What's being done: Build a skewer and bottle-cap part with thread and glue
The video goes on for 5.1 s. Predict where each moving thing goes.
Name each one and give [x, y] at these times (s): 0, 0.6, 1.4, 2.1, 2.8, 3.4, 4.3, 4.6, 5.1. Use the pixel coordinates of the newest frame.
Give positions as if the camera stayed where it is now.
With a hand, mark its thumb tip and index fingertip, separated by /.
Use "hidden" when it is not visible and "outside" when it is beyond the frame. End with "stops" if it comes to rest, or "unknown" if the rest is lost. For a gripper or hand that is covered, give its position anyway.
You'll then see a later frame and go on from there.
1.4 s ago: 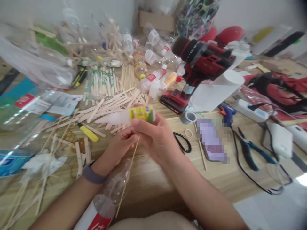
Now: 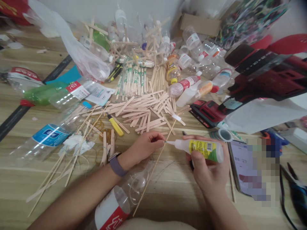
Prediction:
small glue bottle with yellow label: [200, 148] [197, 149] [201, 149] [201, 150] [201, 149] [197, 148] [199, 149] [196, 149] [199, 140]
right hand: [188, 148]/[197, 142] [188, 150]/[198, 144] [189, 150]/[199, 145] [189, 150]/[200, 144] [190, 149]/[201, 145] [190, 149]/[200, 145] [189, 148]/[201, 147] [187, 149]/[200, 147] [204, 138]/[198, 131]

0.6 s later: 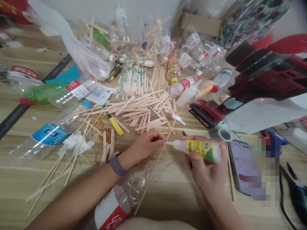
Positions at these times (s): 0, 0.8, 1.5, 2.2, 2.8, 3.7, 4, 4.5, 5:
small glue bottle with yellow label: [198, 149] [201, 149] [201, 149] [201, 148] [198, 148] [199, 149] [196, 149] [200, 140] [201, 141]
right hand: [189, 150]/[198, 144] [190, 150]/[199, 144] [190, 150]/[200, 144] [190, 149]/[201, 145] [190, 149]/[201, 145] [190, 147]/[202, 147] [187, 149]/[200, 147] [205, 137]/[198, 131] [193, 142]/[195, 132]

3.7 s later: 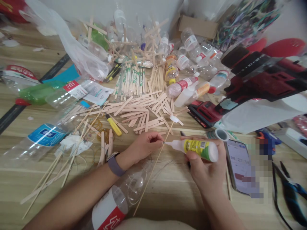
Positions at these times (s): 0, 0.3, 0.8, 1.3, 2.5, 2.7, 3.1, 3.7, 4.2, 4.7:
small glue bottle with yellow label: [196, 148] [193, 148] [196, 139] [197, 140] [193, 150] [193, 150] [195, 151] [194, 150] stops
right hand: [187, 147]/[198, 146] [184, 148]/[197, 146] [201, 137]/[195, 131] [190, 142]/[192, 131] [180, 150]/[194, 148] [180, 150]/[194, 148] [180, 151]/[196, 150] stops

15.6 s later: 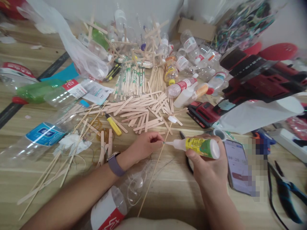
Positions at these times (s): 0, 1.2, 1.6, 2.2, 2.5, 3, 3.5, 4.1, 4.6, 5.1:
wooden skewer with white bottle cap and thread: [155, 167] [157, 168] [157, 168] [149, 172] [148, 170] [141, 168] [142, 167] [144, 162] [142, 176] [137, 168]
small glue bottle with yellow label: [197, 146] [194, 147] [199, 145] [202, 136] [195, 139] [180, 140] [178, 143] hidden hidden hidden
left hand: [162, 144]/[162, 146] [164, 146]/[163, 149] [163, 146]/[163, 149] [165, 141]/[164, 142] [165, 139]/[163, 140] [166, 137]/[161, 139] [167, 138]/[161, 139] [171, 138]/[163, 143] stops
right hand: [183, 147]/[197, 143] [177, 148]/[192, 144] [181, 145]/[196, 141] [205, 136]/[208, 134] [202, 140]/[191, 131] [172, 143]/[174, 135] [206, 142]/[203, 137] [172, 133]/[172, 140] [170, 136]/[173, 142] [170, 140]/[168, 143]

